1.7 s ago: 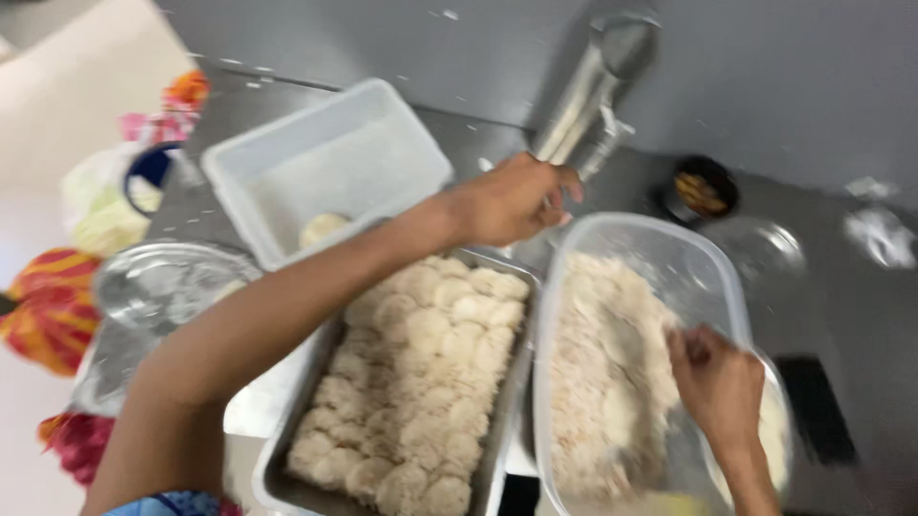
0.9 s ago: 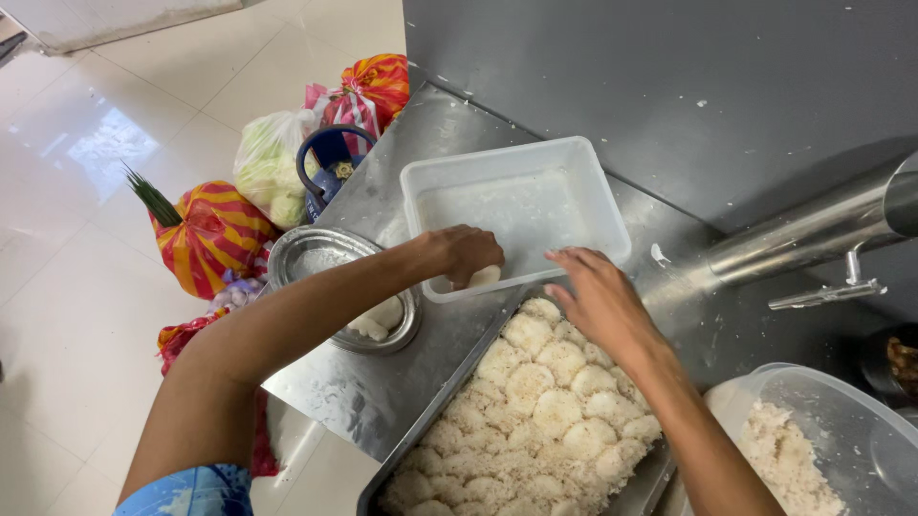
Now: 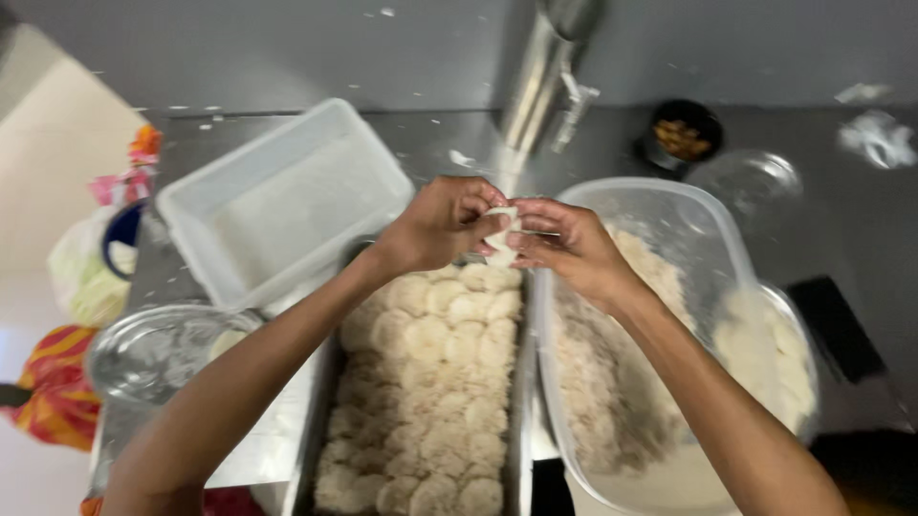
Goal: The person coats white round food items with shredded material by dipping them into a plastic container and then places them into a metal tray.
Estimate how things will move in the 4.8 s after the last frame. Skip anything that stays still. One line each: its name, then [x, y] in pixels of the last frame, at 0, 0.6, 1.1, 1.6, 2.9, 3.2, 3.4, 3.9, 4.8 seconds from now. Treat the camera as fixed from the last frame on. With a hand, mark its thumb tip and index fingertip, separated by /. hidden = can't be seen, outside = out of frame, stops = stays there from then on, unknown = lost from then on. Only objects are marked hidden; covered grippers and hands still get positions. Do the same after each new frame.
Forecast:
white round rice cake: [501, 236] [651, 276] [621, 314] hidden hidden hidden hidden hidden hidden
white round rice cake: [227, 345] [227, 345] [227, 345] [227, 345] [321, 305] [588, 322] [637, 304] [647, 272] [573, 257]
white round rice cake: [215, 378] [215, 378] [215, 378] [215, 378] [332, 323] [614, 327] [664, 310] [622, 303] [622, 303]
left hand: [505, 222]/[504, 221] [630, 266]/[630, 245] [573, 292]/[596, 283] [234, 335]/[227, 306] [321, 307]/[318, 292] [624, 310]/[612, 285] [650, 284]/[637, 270] [674, 261]/[668, 253] [566, 292]/[600, 275]
right hand: [512, 241]/[505, 207] [669, 283]/[660, 252] [623, 397]/[611, 371] [608, 348]/[604, 320] [486, 316]/[474, 297] [622, 355]/[619, 303] [654, 332]/[656, 319] [796, 266]/[781, 254] [573, 387]/[583, 344]

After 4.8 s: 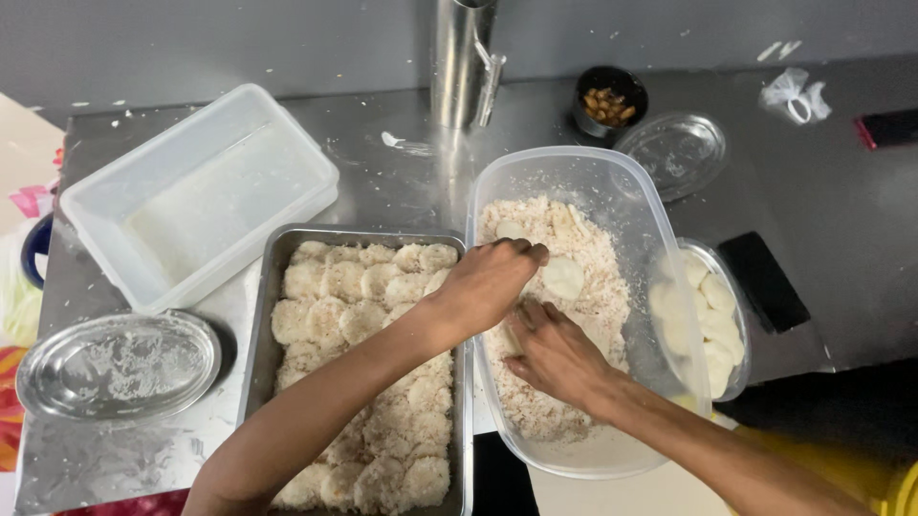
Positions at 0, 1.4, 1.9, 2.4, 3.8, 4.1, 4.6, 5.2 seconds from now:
white round rice cake: hidden [566, 355] [567, 356] [564, 360] [578, 350] [579, 337] [546, 334] [284, 345]
left hand: [501, 273]/[534, 254] [529, 355]/[548, 338] [533, 352]/[547, 350] [528, 348]/[532, 350] [550, 364]/[565, 316] [564, 342]/[571, 311] [555, 349]/[566, 323] [287, 352]/[301, 347]
right hand: [519, 366]/[527, 323] [577, 376]/[576, 342] [560, 395]/[565, 349] [567, 386]/[567, 344] [597, 364]/[593, 348] [615, 357]/[608, 324] [623, 380]/[615, 354] [611, 371]/[595, 341]

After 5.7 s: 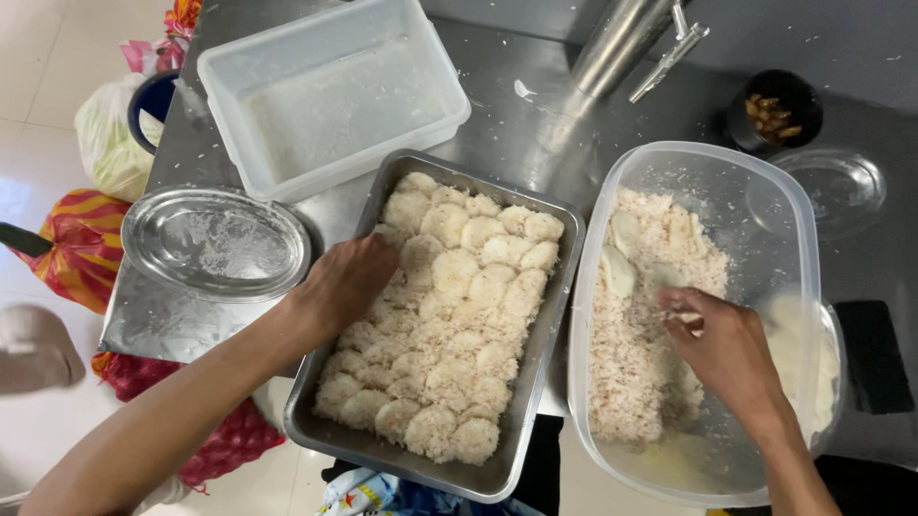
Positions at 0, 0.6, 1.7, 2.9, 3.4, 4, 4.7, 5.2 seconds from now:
white round rice cake: [666, 282] [666, 282] [666, 282] [666, 282] [666, 282] [668, 297] [665, 282] [640, 320]
white round rice cake: [384, 239] [412, 240] hidden hidden hidden hidden hidden hidden
white round rice cake: [618, 271] [632, 287] [648, 333] [653, 371] [419, 278] [437, 249] hidden hidden
left hand: [372, 266]/[377, 270] [394, 250]/[398, 250] [616, 331]/[626, 315] [611, 381]/[628, 364] [420, 301]/[427, 270] [436, 265]/[442, 234] [560, 266]/[572, 231] [615, 314]/[631, 306]
right hand: [664, 323]/[660, 293] [633, 313]/[637, 277] [638, 355]/[640, 325] [715, 400]/[710, 365] [708, 382]/[704, 344] [644, 324]/[670, 275] [661, 319]/[670, 278] [631, 343]/[642, 304]

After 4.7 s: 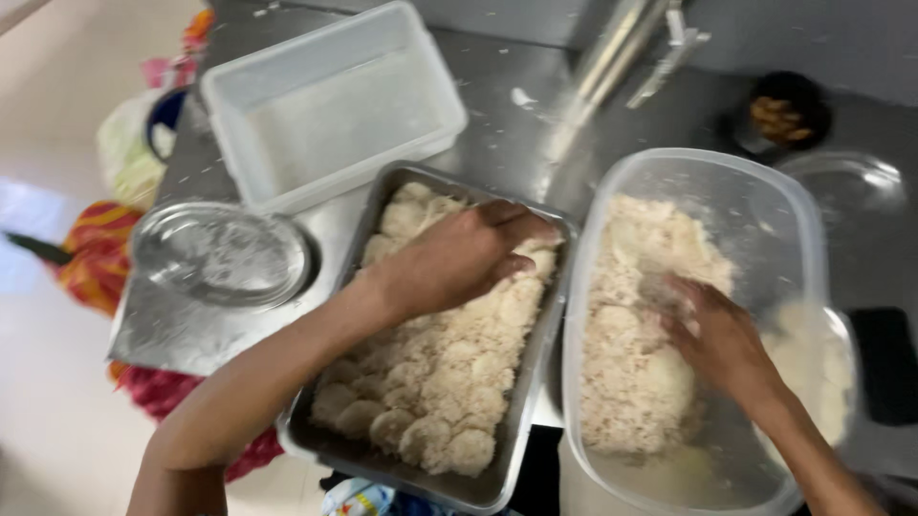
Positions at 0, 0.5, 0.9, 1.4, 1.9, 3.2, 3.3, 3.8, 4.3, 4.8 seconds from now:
white round rice cake: [657, 294] [630, 331] [672, 323] [611, 285] [536, 239] hidden hidden hidden hidden hidden
white round rice cake: [667, 376] [667, 376] [667, 376] [667, 376] [667, 376] [667, 376] [678, 352] [679, 368] [718, 308] [667, 332]
left hand: [544, 275]/[556, 241] [608, 325]/[624, 317] [627, 294]/[647, 304] [621, 279]/[634, 278] [546, 251]/[565, 232] [452, 314]/[446, 285] [455, 310]/[456, 287] [463, 305]/[463, 275] [540, 301]/[539, 268] [612, 302]/[611, 266]
right hand: [654, 331]/[665, 289] [624, 354]/[636, 316] [664, 350]/[662, 314] [615, 333]/[621, 285] [615, 335]/[628, 305] [646, 335]/[646, 310] [664, 365]/[666, 330] [684, 386]/[685, 360] [764, 333]/[786, 306] [651, 391]/[655, 350]

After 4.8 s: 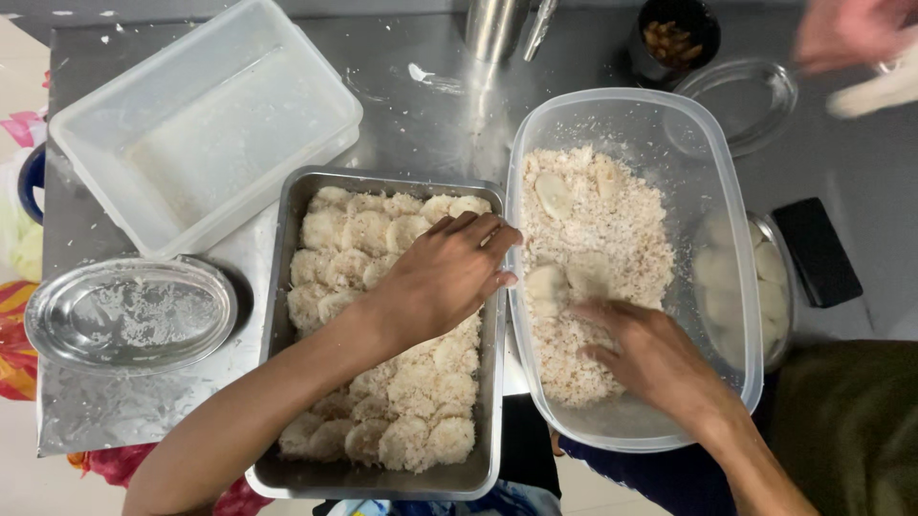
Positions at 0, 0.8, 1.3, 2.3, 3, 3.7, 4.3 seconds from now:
white round rice cake: [588, 280] [590, 269] [591, 273] [542, 290] [449, 281] hidden hidden
white round rice cake: hidden hidden [621, 326] [632, 324] [580, 356] stops
left hand: [516, 270]/[512, 233] [543, 279]/[544, 268] [570, 282]/[561, 269] [541, 310]/[544, 287] [453, 287]/[445, 282] [541, 265]/[545, 244] [419, 265]/[426, 254]
right hand: [586, 341]/[582, 299] [582, 380]/[556, 333] [620, 322]/[610, 313] [632, 337]/[627, 306] [570, 333]/[568, 285] [597, 371]/[574, 323] [594, 379]/[571, 327]

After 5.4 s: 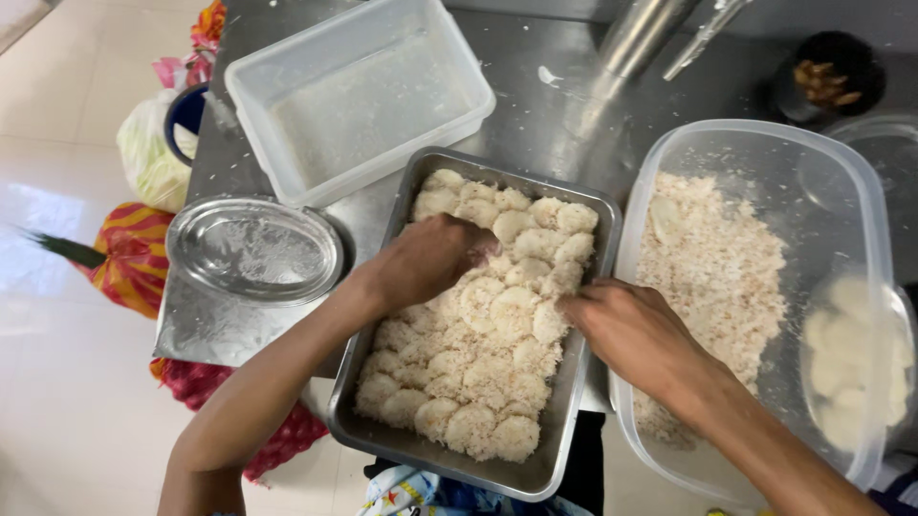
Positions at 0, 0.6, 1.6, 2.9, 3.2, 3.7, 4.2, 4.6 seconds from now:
white round rice cake: hidden [838, 387] hidden [710, 314] [690, 316] [737, 292] [460, 306] [414, 323]
left hand: [476, 259]/[489, 256] [449, 355]/[443, 298] [527, 362]/[526, 299] [672, 295]/[666, 298] [671, 319]/[674, 305] [732, 315]/[731, 274] [457, 314]/[462, 294] [397, 304]/[405, 306]
right hand: [598, 318]/[565, 307] [765, 362]/[756, 337] [750, 342]/[756, 291] [700, 342]/[705, 297] [690, 345]/[693, 312] [761, 317]/[744, 303] [731, 353]/[736, 325] [745, 346]/[741, 314]

